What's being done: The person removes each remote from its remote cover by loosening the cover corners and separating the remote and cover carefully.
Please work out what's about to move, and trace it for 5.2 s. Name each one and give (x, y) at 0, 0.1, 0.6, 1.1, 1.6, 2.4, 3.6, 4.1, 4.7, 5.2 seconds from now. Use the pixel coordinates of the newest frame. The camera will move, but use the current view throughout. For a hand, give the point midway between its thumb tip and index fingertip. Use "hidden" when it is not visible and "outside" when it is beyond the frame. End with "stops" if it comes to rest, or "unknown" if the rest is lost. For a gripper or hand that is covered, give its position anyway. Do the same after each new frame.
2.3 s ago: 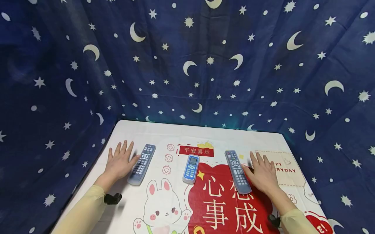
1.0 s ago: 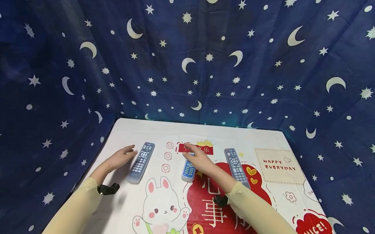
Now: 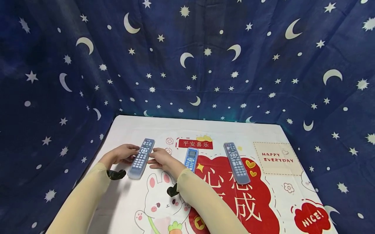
black remote control: (141, 159) (141, 159) (142, 159) (145, 153) (148, 146) (149, 138) (147, 145) (142, 150) (143, 160) (144, 164)
translucent silicone remote cover: (141, 159) (141, 159) (142, 159) (145, 153) (148, 146) (149, 138) (147, 145) (142, 150) (143, 160) (144, 164)
left hand: (138, 152) (139, 152) (140, 152) (142, 146) (144, 141) (145, 136) (141, 144) (143, 151) (142, 157) (142, 160)
right hand: (152, 154) (151, 154) (149, 154) (151, 147) (153, 140) (153, 135) (152, 144) (149, 151) (149, 160) (153, 161)

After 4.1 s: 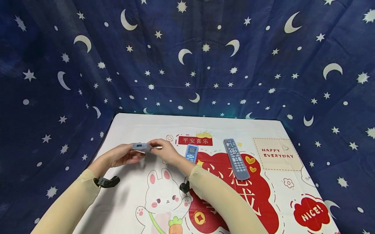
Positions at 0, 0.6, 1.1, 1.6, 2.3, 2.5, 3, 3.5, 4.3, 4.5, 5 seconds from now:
black remote control: (141, 148) (142, 157) (144, 161) (145, 162) (150, 153) (151, 149) (151, 143) stops
translucent silicone remote cover: (141, 148) (142, 157) (144, 161) (145, 162) (150, 153) (151, 150) (151, 144) stops
left hand: (142, 149) (142, 155) (141, 157) (143, 158) (147, 149) (147, 147) (147, 142) (147, 141) (148, 135) stops
right hand: (149, 148) (148, 157) (153, 159) (153, 157) (155, 148) (155, 145) (155, 140) (156, 140) (155, 129) stops

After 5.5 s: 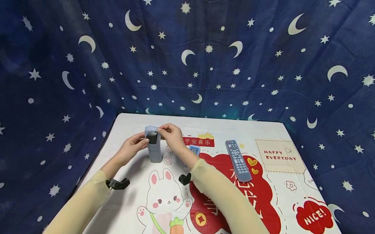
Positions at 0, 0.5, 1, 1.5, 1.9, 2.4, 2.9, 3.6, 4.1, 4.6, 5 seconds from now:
translucent silicone remote cover: (154, 147) (155, 149) (155, 150) (155, 149) (154, 150) (154, 151) (154, 153) (156, 150) (158, 151) (157, 154) (157, 156)
left hand: (150, 137) (149, 139) (148, 136) (151, 137) (147, 134) (148, 132) (151, 147) (145, 140) (164, 142) (164, 146) (163, 151)
right hand: (159, 129) (158, 133) (158, 137) (158, 132) (152, 136) (152, 137) (151, 137) (156, 130) (164, 129) stops

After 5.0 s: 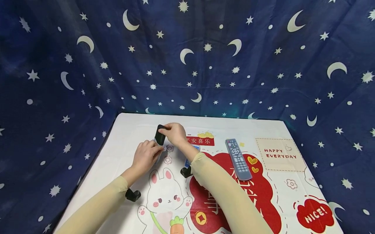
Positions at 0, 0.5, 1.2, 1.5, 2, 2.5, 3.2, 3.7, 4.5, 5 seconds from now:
left hand: (163, 151) (148, 145) (149, 144) (149, 144) (148, 153) (152, 148) (161, 150) (160, 156) (147, 153) (153, 151)

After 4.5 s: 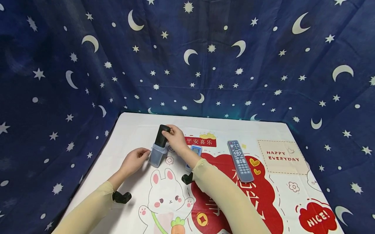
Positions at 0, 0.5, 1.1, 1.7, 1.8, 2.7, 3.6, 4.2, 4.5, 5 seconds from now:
black remote control: (159, 144) (162, 143) (162, 144) (163, 143) (164, 143) (164, 143) (165, 143) (166, 143) stops
translucent silicone remote cover: (156, 155) (159, 154) (160, 158) (160, 156) (162, 156) (162, 156) (162, 156) (163, 157) stops
left hand: (150, 153) (155, 151) (160, 153) (161, 151) (162, 152) (162, 153) (167, 158) (167, 160) (165, 155) (165, 157)

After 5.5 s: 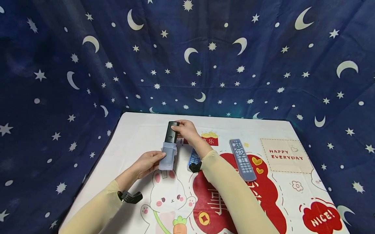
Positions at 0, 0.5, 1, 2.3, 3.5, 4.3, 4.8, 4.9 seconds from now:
left hand: (166, 156) (169, 155) (174, 151) (174, 157) (171, 158) (169, 152) stops

